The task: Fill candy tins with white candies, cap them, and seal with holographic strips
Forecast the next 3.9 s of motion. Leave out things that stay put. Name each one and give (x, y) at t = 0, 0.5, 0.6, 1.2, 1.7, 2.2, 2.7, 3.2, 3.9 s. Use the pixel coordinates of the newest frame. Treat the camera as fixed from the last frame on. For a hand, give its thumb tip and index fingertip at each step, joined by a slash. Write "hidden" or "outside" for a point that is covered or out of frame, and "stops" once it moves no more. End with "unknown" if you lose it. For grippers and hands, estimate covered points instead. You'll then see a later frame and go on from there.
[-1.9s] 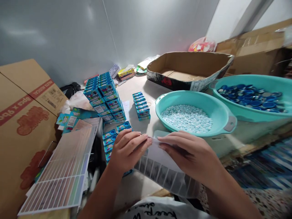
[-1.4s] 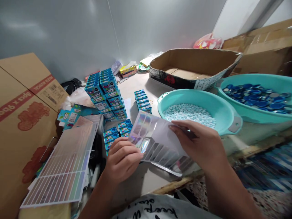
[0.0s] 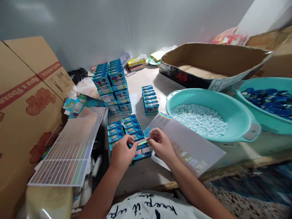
holographic sticker sheet: (186, 144) (186, 144) (186, 144) (177, 145) (172, 154) (173, 151) (176, 142) (184, 144) (184, 144)
holographic strip: hidden hidden hidden hidden hidden hidden (132, 148) (140, 138) (140, 133)
left hand: (135, 142)/(134, 143) (134, 142)/(135, 140) (135, 142)/(139, 140) (140, 150)/(146, 142) (156, 134)/(163, 128) (152, 140)/(157, 140) (128, 145)/(126, 148) (133, 137)/(132, 143) (134, 132)/(133, 138)
right hand: (148, 139)/(150, 135) (146, 141)/(148, 137) (147, 143)/(148, 139) (180, 127)/(182, 128) (176, 144)/(174, 147) (182, 144)/(179, 147) (184, 124)/(187, 124) (142, 144)/(140, 132) (148, 131)/(148, 129)

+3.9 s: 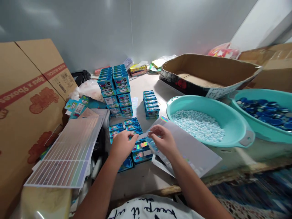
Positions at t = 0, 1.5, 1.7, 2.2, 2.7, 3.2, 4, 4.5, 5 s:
holographic sticker sheet: (185, 148) (185, 148) (185, 148) (173, 155) (173, 155) (171, 153) (179, 166) (182, 153) (174, 161)
holographic strip: hidden hidden hidden hidden hidden hidden hidden (140, 143) (139, 132)
left hand: (136, 135)/(135, 141) (138, 134)/(136, 141) (139, 136)/(133, 140) (127, 139)/(129, 139) (124, 138)/(125, 135) (130, 141)/(135, 138) (149, 141)/(159, 141) (134, 142)/(134, 146) (137, 132)/(132, 135)
right hand: (150, 134)/(150, 132) (148, 134)/(151, 135) (147, 137)/(147, 137) (172, 137)/(169, 139) (179, 149)/(184, 144) (184, 150)/(178, 141) (192, 166)/(181, 167) (197, 141)/(191, 145) (161, 138)/(160, 125)

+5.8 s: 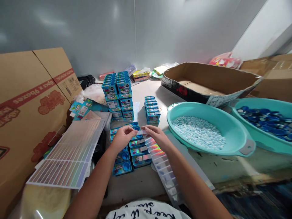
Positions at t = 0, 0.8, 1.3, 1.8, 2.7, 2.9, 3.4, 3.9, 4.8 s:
holographic sticker sheet: (176, 167) (176, 167) (176, 167) (173, 165) (184, 178) (182, 181) (178, 184) (175, 184) (180, 194)
left hand: (140, 131)/(134, 134) (135, 135)/(130, 132) (133, 136)/(136, 134) (121, 144)/(124, 145) (153, 149)/(161, 136) (151, 151)/(162, 148) (154, 152)/(161, 150) (155, 154)/(163, 138) (151, 157)/(156, 149)
right hand: (143, 128)/(140, 129) (144, 132)/(146, 128) (142, 134)/(139, 129) (184, 154)/(182, 153) (201, 173)/(189, 173) (205, 182)/(186, 181) (204, 183)/(182, 181) (204, 183)/(184, 185) (208, 187)/(189, 185)

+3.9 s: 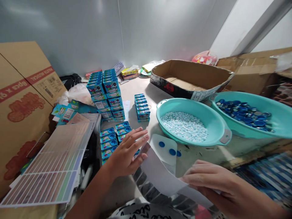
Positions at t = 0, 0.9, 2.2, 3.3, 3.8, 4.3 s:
holographic sticker sheet: (164, 182) (170, 193) (155, 182) (160, 164) (167, 175) (167, 175)
holographic strip: hidden hidden hidden (122, 137) (126, 123) (126, 127)
left hand: (145, 153)/(151, 136) (141, 157)/(145, 149) (140, 164)/(148, 158) (118, 133)/(109, 129) (125, 123)/(114, 119) (125, 128)/(121, 125)
right hand: (191, 177)/(173, 182) (195, 180)/(177, 183) (153, 161)/(149, 168) (156, 131)/(154, 130) (127, 123)/(127, 123) (130, 127)/(129, 126)

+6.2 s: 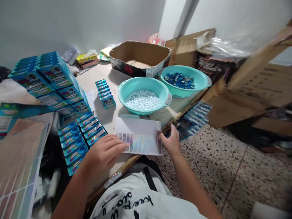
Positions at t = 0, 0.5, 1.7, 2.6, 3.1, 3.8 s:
holographic sticker sheet: (138, 136) (139, 139) (142, 140) (142, 142) (142, 141) (139, 139)
holographic strip: hidden hidden hidden hidden (124, 127) (83, 108)
left hand: (120, 146)/(129, 147) (153, 130)/(156, 128) (159, 127)/(161, 122) (161, 131)/(157, 132) (117, 126)/(114, 132) (79, 105)/(81, 113)
right hand: (158, 131)/(167, 123) (157, 129)/(155, 122) (162, 123)/(158, 126) (160, 122)/(159, 125) (159, 122)/(158, 123) (84, 106)/(86, 106)

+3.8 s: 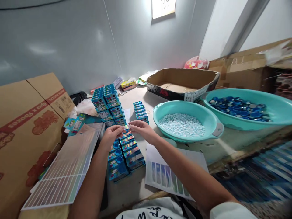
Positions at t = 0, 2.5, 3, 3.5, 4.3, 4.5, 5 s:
row of blue candy boxes: (130, 148) (130, 149) (130, 148) (137, 125) (141, 106) (139, 105) (139, 105)
right hand: (128, 126)/(128, 125) (142, 168)/(137, 156) (140, 164)/(134, 155) (145, 141)/(142, 135) (147, 116)/(146, 112) (153, 120)/(150, 115) (202, 169)/(201, 161)

